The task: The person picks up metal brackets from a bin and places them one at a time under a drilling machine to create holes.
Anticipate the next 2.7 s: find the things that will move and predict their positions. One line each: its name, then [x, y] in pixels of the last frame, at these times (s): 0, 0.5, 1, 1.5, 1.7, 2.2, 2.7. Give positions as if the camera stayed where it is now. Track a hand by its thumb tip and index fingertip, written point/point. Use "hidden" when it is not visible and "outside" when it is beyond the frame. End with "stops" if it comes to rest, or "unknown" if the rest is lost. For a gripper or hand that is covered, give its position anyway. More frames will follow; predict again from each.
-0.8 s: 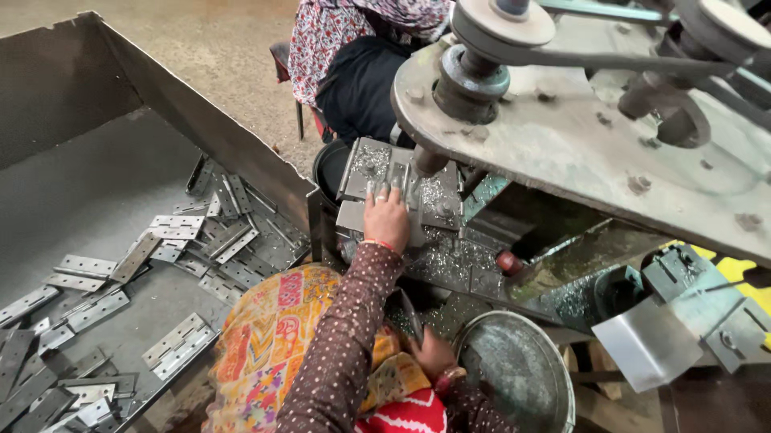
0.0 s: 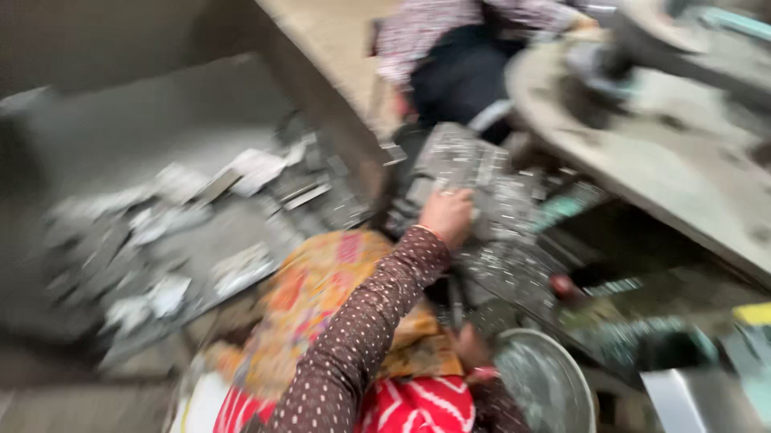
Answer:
steel hinge bracket with holes: [242, 269] [242, 269] [244, 257] [260, 242] [254, 243] [353, 227] [472, 207]
bent metal lever handle: [457, 303] [476, 298] [477, 300] [477, 300] [478, 302] [476, 296] [468, 299]
left hand: [471, 217]/[467, 215] [237, 264]/[232, 241] [235, 254]/[230, 243] [256, 229]/[250, 215] [267, 236]/[252, 216] [279, 233]/[281, 231] [482, 234]/[483, 215]
right hand: [442, 325]/[458, 328] [465, 321]/[477, 325] [466, 324]/[479, 330] [467, 326]/[479, 331] [468, 326]/[480, 332] [464, 318]/[482, 323] [457, 316]/[478, 320]

